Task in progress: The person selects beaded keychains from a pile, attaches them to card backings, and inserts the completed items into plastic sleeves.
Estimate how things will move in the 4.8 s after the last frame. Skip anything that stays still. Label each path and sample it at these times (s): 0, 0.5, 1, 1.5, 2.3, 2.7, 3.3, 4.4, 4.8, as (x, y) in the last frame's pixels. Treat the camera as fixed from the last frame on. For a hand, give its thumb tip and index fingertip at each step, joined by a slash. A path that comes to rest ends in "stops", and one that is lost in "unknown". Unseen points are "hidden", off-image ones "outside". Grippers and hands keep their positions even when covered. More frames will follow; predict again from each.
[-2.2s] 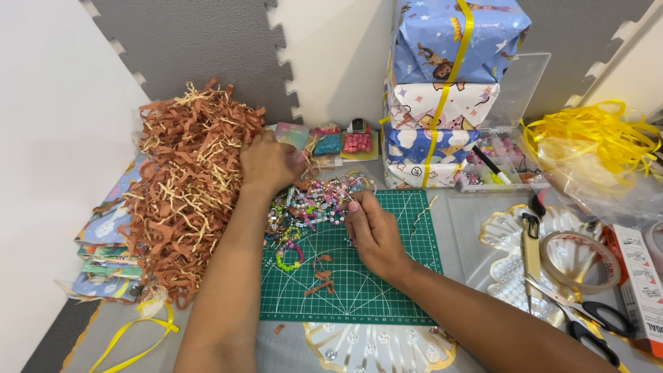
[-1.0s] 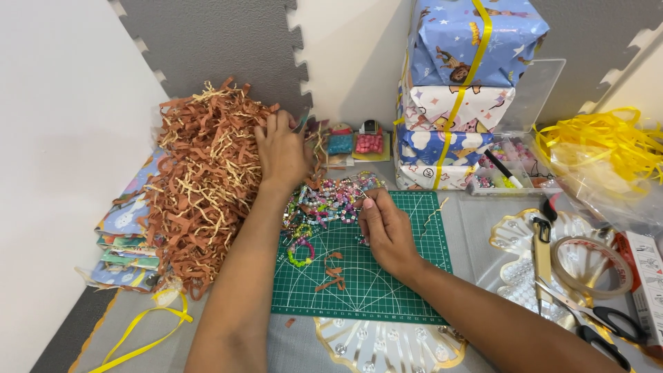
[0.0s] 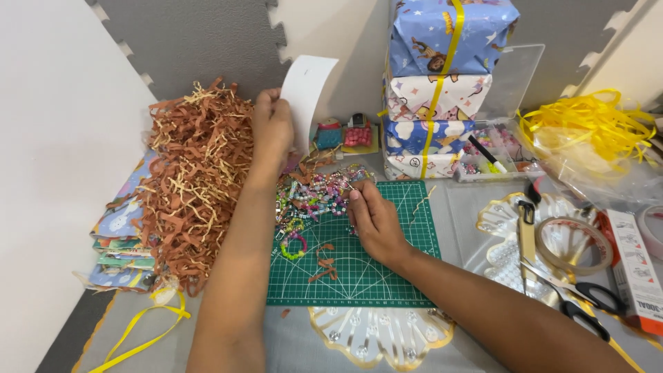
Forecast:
pink keychain backing card: (306, 100) (339, 194) (412, 261) (409, 287) (413, 301) (415, 306) (397, 291) stops
pink and blue beaded keychain: (352, 211) (400, 224) (455, 275) (450, 272) (454, 275) (455, 276) (462, 265) (432, 299) (469, 258)
left hand: (282, 103)/(285, 94) (313, 153)/(367, 195) (387, 236)/(391, 251) (406, 255)/(407, 255) (413, 267)/(413, 270) (413, 271)/(416, 268) (388, 254)/(354, 210) (410, 257)/(417, 259) (389, 307)/(402, 264)
right hand: (358, 193)/(344, 198) (406, 194)/(398, 192) (431, 243)/(431, 252) (415, 259)/(412, 262) (422, 263)/(418, 261) (419, 268)/(415, 263) (466, 236)/(466, 222) (415, 274)/(404, 275) (472, 219)/(458, 222)

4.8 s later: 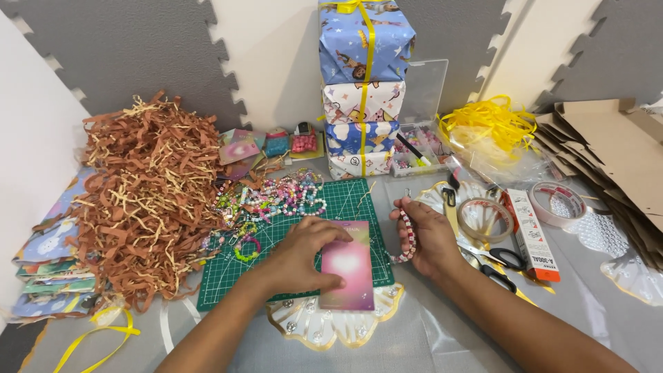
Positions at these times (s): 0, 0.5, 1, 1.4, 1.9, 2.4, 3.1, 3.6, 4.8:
pink keychain backing card: (347, 265) (359, 255) stops
pink and blue beaded keychain: (407, 234) (390, 244) (391, 242) (390, 244) (375, 247) (379, 256) stops
left hand: (340, 283)/(349, 244) (359, 201)/(361, 200) (301, 166)/(297, 156) (176, 171)/(175, 148) (373, 215)/(371, 213) (362, 217)/(366, 221) (362, 215)/(365, 209) stops
right hand: (406, 200)/(396, 205) (387, 209)/(377, 218) (386, 210)/(377, 218) (386, 211)/(377, 219) (375, 233)/(363, 242) (363, 239)/(369, 210) (370, 229)/(370, 221) (367, 235)/(365, 215) (362, 240)/(370, 209)

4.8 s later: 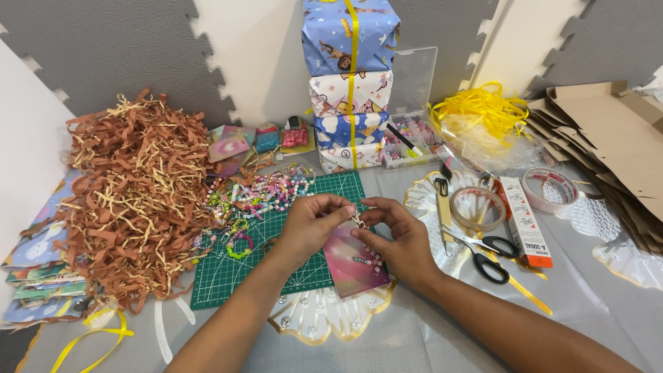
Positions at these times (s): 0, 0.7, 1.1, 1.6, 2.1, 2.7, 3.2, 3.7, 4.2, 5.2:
pink keychain backing card: (352, 254) (352, 254) (350, 251) (352, 248) (352, 214) (372, 215) (372, 214) (366, 220) (359, 222) (347, 200)
pink and blue beaded keychain: (369, 252) (368, 251) (369, 252) (367, 254) (382, 229) (387, 234) (385, 231) (382, 238) (376, 240) (355, 219)
left hand: (353, 213)/(355, 208) (352, 215)/(356, 211) (334, 204)/(340, 204) (332, 224)/(331, 221) (334, 199)/(334, 197) (352, 208)/(365, 199) (355, 213)/(368, 201) (344, 211)/(359, 203) (343, 205)/(354, 205) (352, 199)/(343, 192)
right hand: (353, 235)/(360, 203) (353, 238)/(357, 221) (355, 239)/(357, 224) (353, 242)/(357, 228) (370, 215)/(376, 203) (372, 213)/(378, 199) (372, 214)/(379, 203) (364, 219)/(371, 205) (361, 225)/(364, 205) (370, 207)/(369, 206)

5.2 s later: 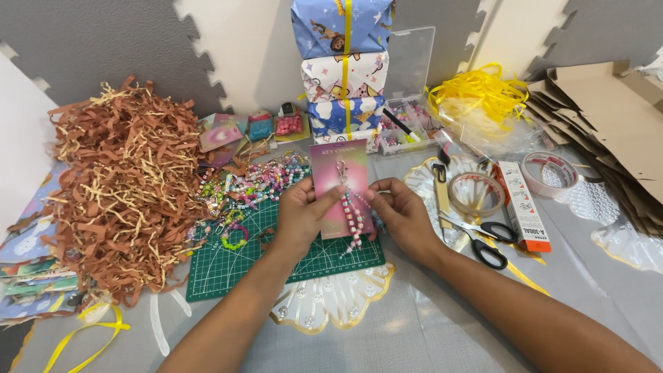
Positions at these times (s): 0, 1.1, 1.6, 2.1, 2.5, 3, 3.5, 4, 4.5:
pink keychain backing card: (343, 190) (338, 193) (328, 190) (338, 192) (339, 193) (325, 187) (327, 189) (329, 191) (327, 185)
left hand: (348, 188)/(339, 182) (352, 211)/(337, 186) (340, 189)/(329, 184) (347, 201)/(340, 194) (351, 206)/(344, 201) (340, 197)/(334, 193) (337, 198)/(333, 193) (335, 197)/(339, 196) (330, 194)/(330, 184)
right hand: (367, 196)/(365, 195) (359, 215)/(369, 192) (344, 236)/(353, 204) (344, 234)/(367, 223) (355, 227)/(366, 220) (358, 210)/(365, 196) (368, 200)/(371, 194) (363, 211)/(348, 199) (362, 225)/(368, 168)

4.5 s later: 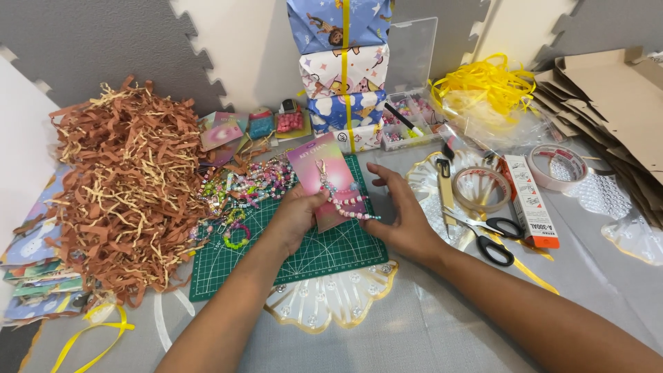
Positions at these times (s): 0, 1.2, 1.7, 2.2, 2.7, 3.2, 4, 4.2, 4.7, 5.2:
pink keychain backing card: (327, 182) (352, 214) (350, 218) (348, 220) (350, 219) (348, 220) (392, 206) (399, 196) stops
pink and blue beaded keychain: (343, 201) (358, 219) (355, 221) (352, 227) (348, 221) (344, 220) (390, 208) (398, 200) stops
clear plastic sleeve: hidden hidden hidden hidden hidden hidden hidden hidden (482, 141) (504, 126)
left hand: (331, 192)/(330, 182) (344, 211)/(332, 202) (340, 248)/(326, 224) (338, 243)/(324, 225) (356, 248)/(332, 211) (336, 246)/(331, 233) (390, 238)/(357, 204) (400, 229)/(362, 203) stops
right hand: (363, 223)/(368, 165) (379, 207)/(360, 193) (375, 212)/(370, 209) (378, 218)/(363, 214) (367, 224)/(361, 213) (354, 232)/(352, 229) (483, 158)/(502, 128) (467, 130)/(483, 114) (468, 142)/(471, 125) (512, 107)/(510, 100)

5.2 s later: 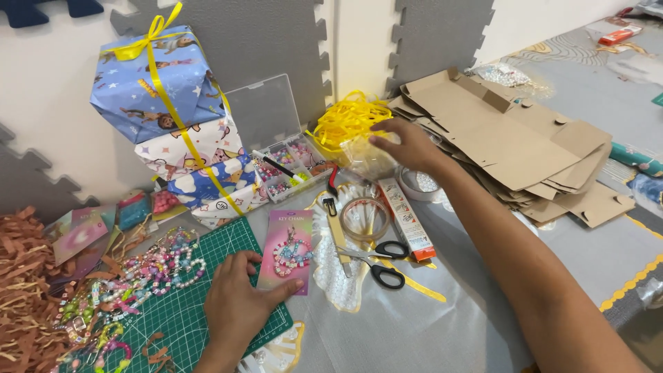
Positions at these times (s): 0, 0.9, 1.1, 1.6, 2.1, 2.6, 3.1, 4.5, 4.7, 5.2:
clear plastic sleeve: (371, 155) (395, 141) (404, 121) (337, 169) (298, 260) (276, 276) (276, 301) outside outside outside
left hand: (300, 282)/(262, 266) (301, 281)/(261, 265) (301, 280)/(261, 265) (273, 259)/(240, 253) (288, 277)/(285, 260) (259, 260)/(261, 246) (256, 259)/(273, 252) (248, 342)/(254, 316) (244, 347)/(251, 326) outside/(246, 287)
right hand: (370, 139)/(369, 132) (422, 120)/(424, 133) (426, 109)/(420, 113) (334, 159)/(346, 138) (298, 276)/(295, 217) (296, 256)/(301, 233) (280, 322)/(275, 252) (283, 324)/(279, 320) (285, 322)/(279, 319) (289, 331)/(284, 332)

